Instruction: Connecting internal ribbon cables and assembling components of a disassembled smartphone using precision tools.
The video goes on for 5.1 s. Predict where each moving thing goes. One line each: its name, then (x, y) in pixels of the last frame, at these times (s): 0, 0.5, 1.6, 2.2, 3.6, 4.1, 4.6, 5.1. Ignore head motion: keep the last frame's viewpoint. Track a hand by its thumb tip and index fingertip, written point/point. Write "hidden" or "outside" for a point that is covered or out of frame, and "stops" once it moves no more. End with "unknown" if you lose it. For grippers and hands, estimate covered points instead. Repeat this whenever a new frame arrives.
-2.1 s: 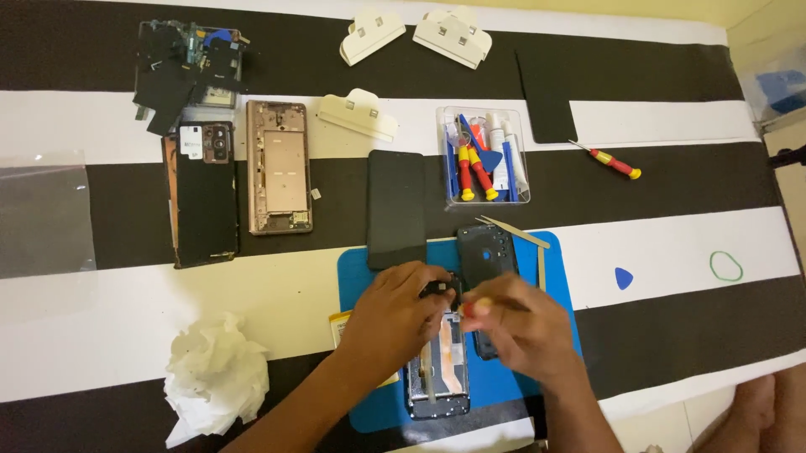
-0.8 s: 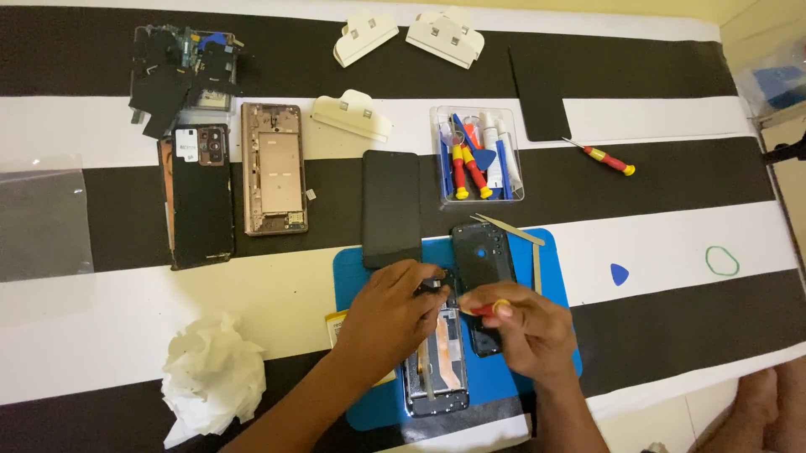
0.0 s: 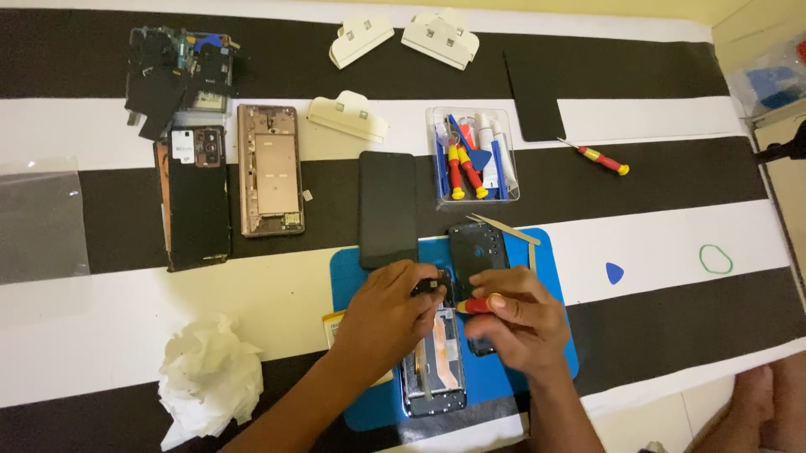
red and yellow precision screwdriver: (477, 305) (478, 310) (472, 306) (533, 300) (417, 292) (415, 290) (420, 291) (423, 290)
metal tweezers: (531, 259) (531, 259) (531, 259) (531, 259) (534, 269) (549, 262) (522, 284) (515, 288)
left hand: (438, 304)/(438, 295) (437, 308)/(441, 293) (434, 310)/(445, 293) (436, 307)/(443, 291) (431, 309)/(419, 293) (427, 305)/(413, 290) (431, 306)/(417, 297) (434, 308)/(423, 292)
right hand: (465, 335)/(493, 299) (490, 315)/(486, 304) (480, 302)/(454, 304) (532, 299)/(573, 295) (529, 288)/(538, 290) (538, 275)/(540, 279) (500, 295)/(503, 288) (489, 296)/(495, 291)

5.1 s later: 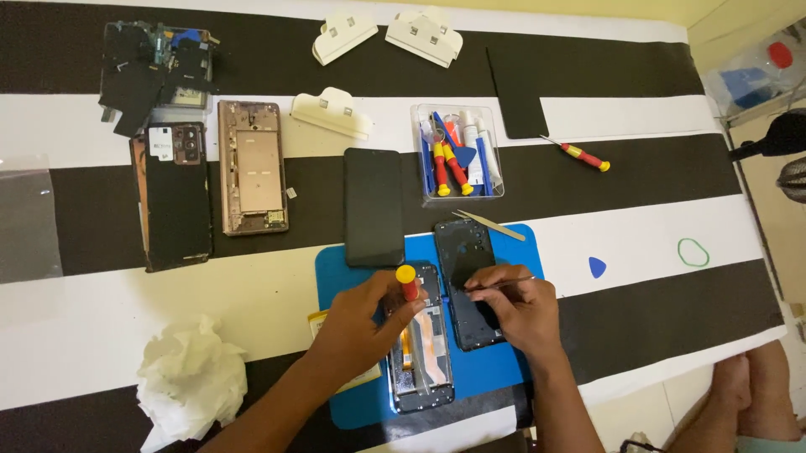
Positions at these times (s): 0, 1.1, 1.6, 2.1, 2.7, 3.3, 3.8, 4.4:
red and yellow precision screwdriver: (409, 287) (400, 288) (402, 287) (402, 287) (403, 289) (403, 290) (464, 322) (490, 273)
metal tweezers: (500, 283) (491, 288) (487, 284) (486, 282) (488, 280) (555, 252) (501, 252) (501, 252)
left hand: (421, 305)/(409, 289) (419, 299)/(420, 287) (421, 302)/(421, 287) (421, 302)/(423, 287) (422, 302)/(423, 288) (418, 300)/(416, 284) (447, 336)/(450, 299) (421, 309)/(427, 278)
right hand: (475, 291)/(481, 287) (457, 299)/(465, 295) (460, 295)/(467, 293) (458, 297)/(464, 289) (460, 296)/(467, 288) (534, 258)/(571, 227) (445, 343)/(480, 294) (492, 277)/(507, 251)

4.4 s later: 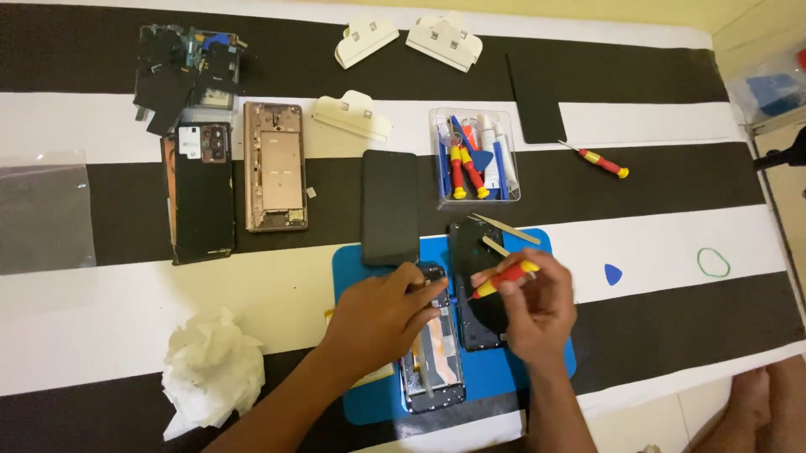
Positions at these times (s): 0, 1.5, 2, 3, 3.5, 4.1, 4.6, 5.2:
red and yellow precision screwdriver: (504, 278) (478, 297) (479, 291) (476, 296) (472, 297) (483, 297) stops
left hand: (434, 311)/(440, 281) (435, 309)/(432, 305) (434, 309)/(434, 305) (441, 307)/(429, 306) (440, 305)/(423, 314) (432, 313)/(438, 301) (439, 310)/(434, 304) (439, 308)/(426, 309)
right hand: (506, 282)/(522, 257) (479, 306)/(485, 282) (461, 300)/(486, 279) (493, 293)/(486, 284) (476, 295)/(473, 280) (472, 304)/(486, 274) (478, 308)/(514, 287) (484, 305)/(492, 280)

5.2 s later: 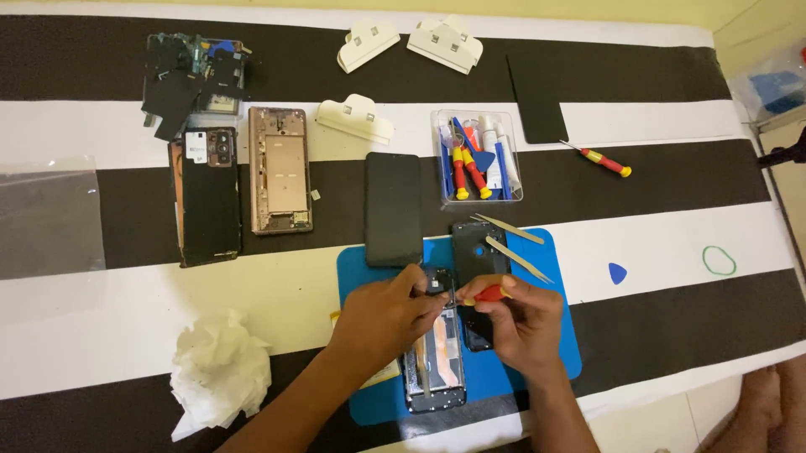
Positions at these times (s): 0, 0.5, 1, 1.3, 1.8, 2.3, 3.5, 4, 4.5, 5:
red and yellow precision screwdriver: (487, 294) (466, 300) (484, 295) (520, 311) (614, 346) (616, 339) hidden hidden (722, 303) (722, 303)
metal tweezers: (518, 258) (518, 258) (518, 258) (518, 258) (518, 258) (518, 258) (517, 252) (557, 273) (532, 298) (525, 288)
left hand: (442, 306)/(430, 307) (438, 310)/(437, 305) (439, 309)/(437, 304) (438, 310)/(435, 303) (421, 323)/(428, 285) (382, 349)/(408, 315) (383, 339)/(391, 311) (381, 336)/(391, 311) (385, 349)/(413, 313) (384, 344)/(403, 304)
right hand: (487, 302)/(495, 276) (469, 310)/(469, 289) (486, 297)/(503, 270) (475, 304)/(485, 282) (474, 307)/(513, 281) (509, 284)/(540, 264) (523, 271)/(525, 245) (537, 275)/(539, 266) (504, 305)/(508, 294) (496, 294)/(496, 283)

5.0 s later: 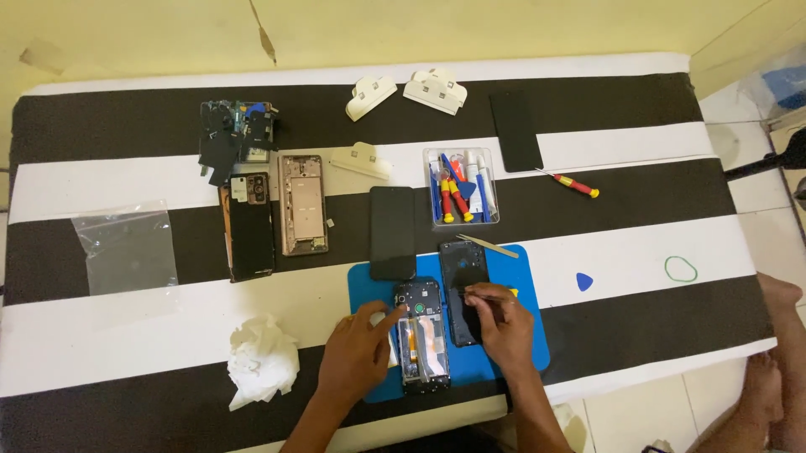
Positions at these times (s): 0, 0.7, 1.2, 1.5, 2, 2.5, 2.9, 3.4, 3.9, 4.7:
metal tweezers: (491, 297) (501, 294) (490, 296) (489, 300) (455, 311) (453, 311) (455, 311) (455, 310) (456, 310) (459, 332)
left hand: (387, 339)/(402, 308) (387, 335)/(394, 308) (386, 333)/(393, 308) (386, 337)/(398, 309) (389, 353)/(407, 332) (398, 350)/(406, 332) stops
right hand: (473, 301)/(473, 292) (482, 297)/(488, 301) (470, 297)/(467, 297) (474, 301)/(477, 296) (440, 315)/(442, 308) (442, 317)/(445, 306) (442, 318)/(443, 307) (443, 316)/(446, 305) (443, 316)/(442, 306) (442, 333)/(446, 324)

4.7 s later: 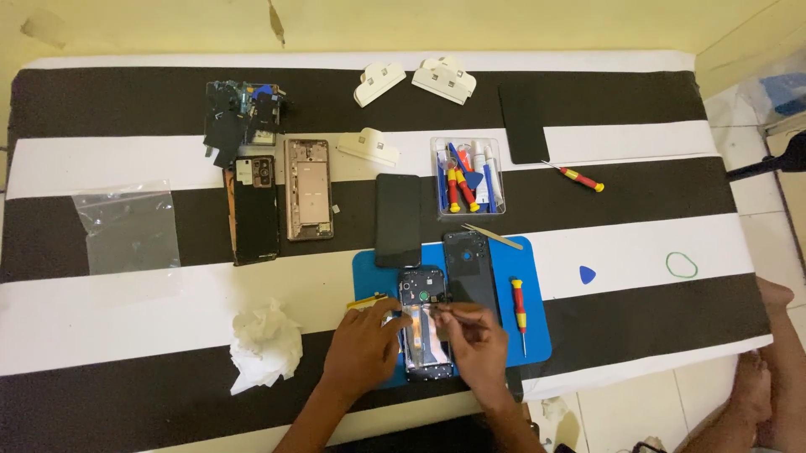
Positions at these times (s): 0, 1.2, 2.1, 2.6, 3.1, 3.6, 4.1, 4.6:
metal tweezers: (463, 320) (446, 346) (451, 340) stops
left hand: (397, 338)/(408, 319) (397, 335)/(407, 320) (397, 337)/(408, 321) (397, 336)/(407, 321) (396, 336)/(408, 320) (403, 329)/(419, 304) stops
right hand: (445, 321)/(450, 312) (432, 328)/(442, 345) (432, 325)/(445, 341) (433, 326)/(440, 334) stops

